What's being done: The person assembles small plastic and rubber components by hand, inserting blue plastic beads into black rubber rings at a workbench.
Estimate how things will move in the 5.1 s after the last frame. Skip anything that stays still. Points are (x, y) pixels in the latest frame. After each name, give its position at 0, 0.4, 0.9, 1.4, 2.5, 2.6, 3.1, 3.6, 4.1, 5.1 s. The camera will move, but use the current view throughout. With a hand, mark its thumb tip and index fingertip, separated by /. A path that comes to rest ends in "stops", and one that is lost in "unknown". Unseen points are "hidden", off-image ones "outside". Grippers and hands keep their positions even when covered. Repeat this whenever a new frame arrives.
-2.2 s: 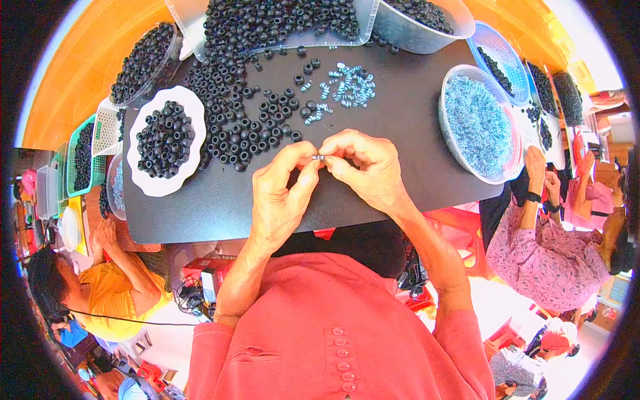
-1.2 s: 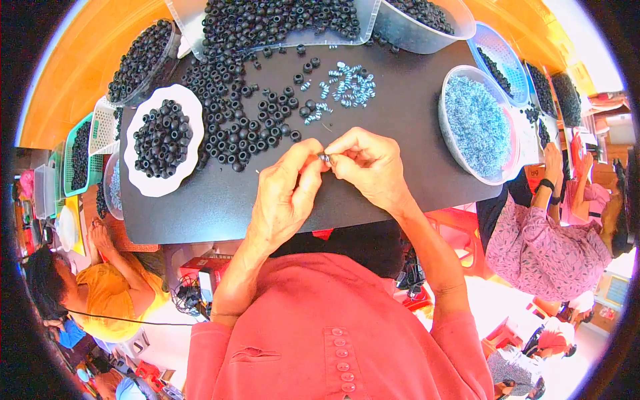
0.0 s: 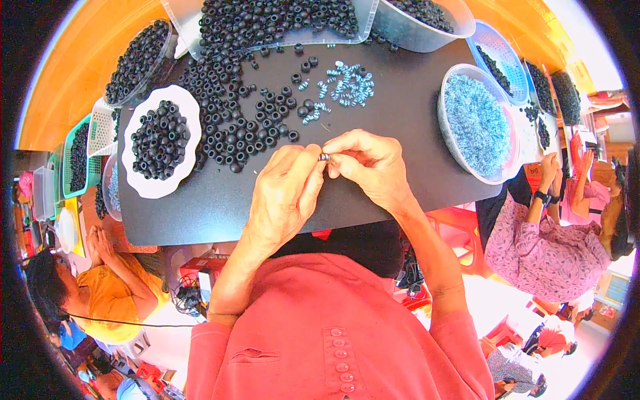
left hand: (319, 169)/(320, 151) (319, 167)/(319, 158) (318, 166)/(320, 150) (321, 164)/(321, 161) (319, 169)/(320, 149) (319, 168)/(320, 150) (318, 165)/(316, 161) (315, 165)/(317, 152) (316, 161)/(319, 163) (320, 165)/(320, 167)

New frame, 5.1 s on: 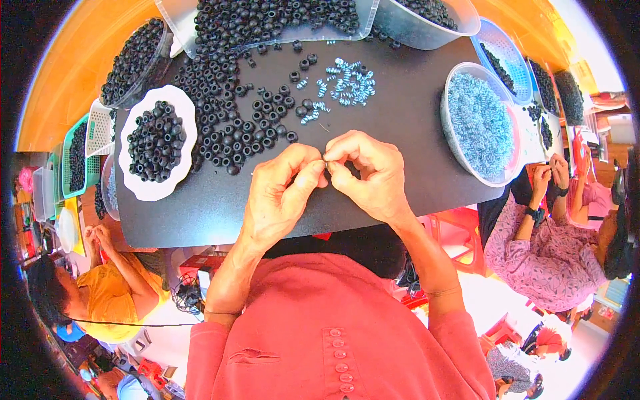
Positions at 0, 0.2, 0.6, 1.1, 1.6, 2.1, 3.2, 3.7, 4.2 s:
left hand: (319, 167)/(319, 169) (319, 169)/(321, 164) (321, 168)/(323, 158) (316, 170)/(318, 154) (316, 169)/(317, 156) (322, 165)/(320, 154) (314, 168)/(317, 155) (318, 168)/(321, 155) (318, 169)/(320, 159)

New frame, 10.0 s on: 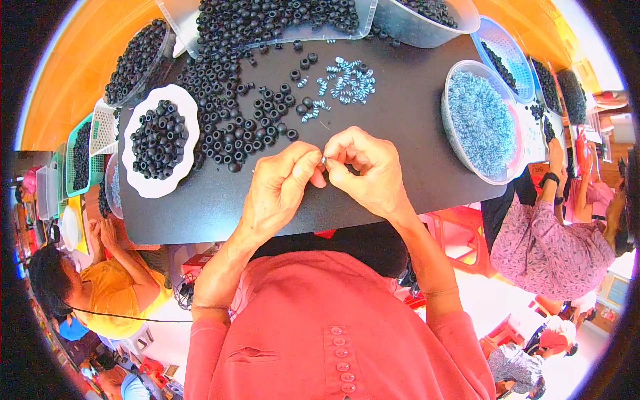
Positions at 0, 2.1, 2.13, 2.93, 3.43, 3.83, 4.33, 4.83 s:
small blue plastic bead: (324, 160) (379, 169) (379, 169) hidden hidden hidden hidden hidden
left hand: (315, 157)/(320, 162) (312, 181)/(315, 172) (311, 182)/(314, 172) (317, 178)/(319, 174) (315, 181)/(317, 177) (313, 177)/(316, 170) (317, 182)/(318, 176) (323, 190)/(324, 181)
right hand: (326, 164)/(329, 155) (391, 161)/(392, 153) (393, 159)/(393, 151) (409, 147)/(406, 136) (377, 167)/(386, 136) (389, 152)/(388, 137) (382, 157)/(378, 147) (358, 119)/(352, 110)

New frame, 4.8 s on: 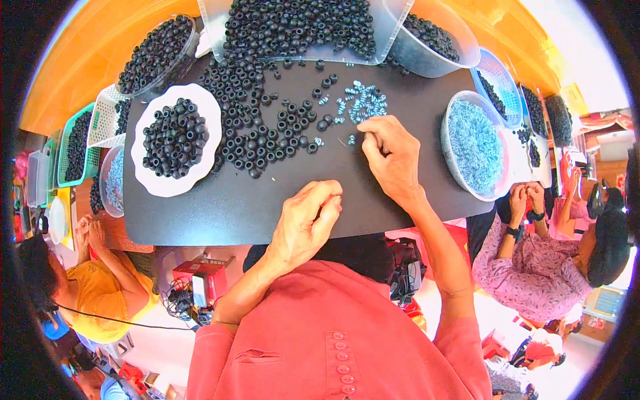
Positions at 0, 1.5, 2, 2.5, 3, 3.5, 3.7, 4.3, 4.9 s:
small heap of blue plastic beads: (366, 103) (366, 103) (366, 103) (366, 103) (366, 103) (366, 103) (366, 103) (366, 103) (353, 113)
left hand: (335, 202)/(337, 193) (325, 180)/(330, 179) (325, 182)/(331, 181) (322, 181)/(327, 180) (321, 179)/(326, 179) (319, 186)/(324, 184) (320, 187)/(325, 184) (330, 199)/(331, 194) (331, 200)/(332, 194)

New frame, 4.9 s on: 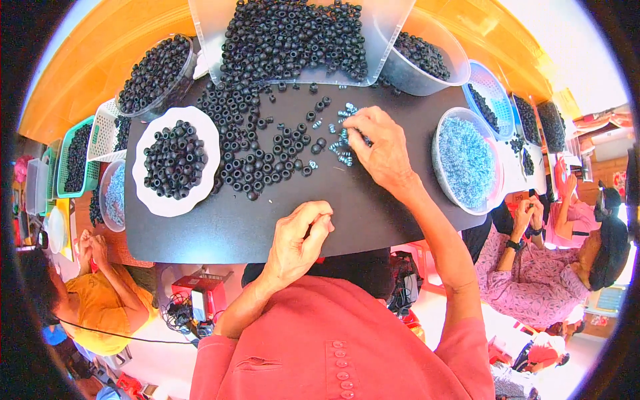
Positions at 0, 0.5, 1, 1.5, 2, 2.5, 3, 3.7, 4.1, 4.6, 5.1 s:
black rubber ring: hidden hidden hidden hidden hidden hidden hidden hidden (264, 119) (289, 167) (305, 183)
small heap of blue plastic beads: (346, 135) (344, 133) (339, 139) (349, 133) (346, 137) (342, 135) (332, 130) (340, 124) (345, 120) stops
left hand: (326, 220)/(327, 213) (323, 221)/(327, 214) (323, 222)/(327, 215) (323, 222)/(327, 216) (322, 221)/(326, 215) (322, 221)/(326, 215) (327, 221)/(329, 215) (336, 225)/(336, 219) (340, 228)/(341, 219) (285, 185)/(300, 178) (304, 190)/(307, 173)
right hand: (348, 136)/(346, 126) (355, 129)/(353, 119) (344, 136)/(342, 126) (369, 138)/(367, 127) (362, 120)/(358, 113) (357, 135)/(353, 127) (335, 134)/(331, 124) (291, 121)/(284, 112) (270, 130)/(260, 117) (295, 171)/(284, 148) (321, 189)/(317, 171)

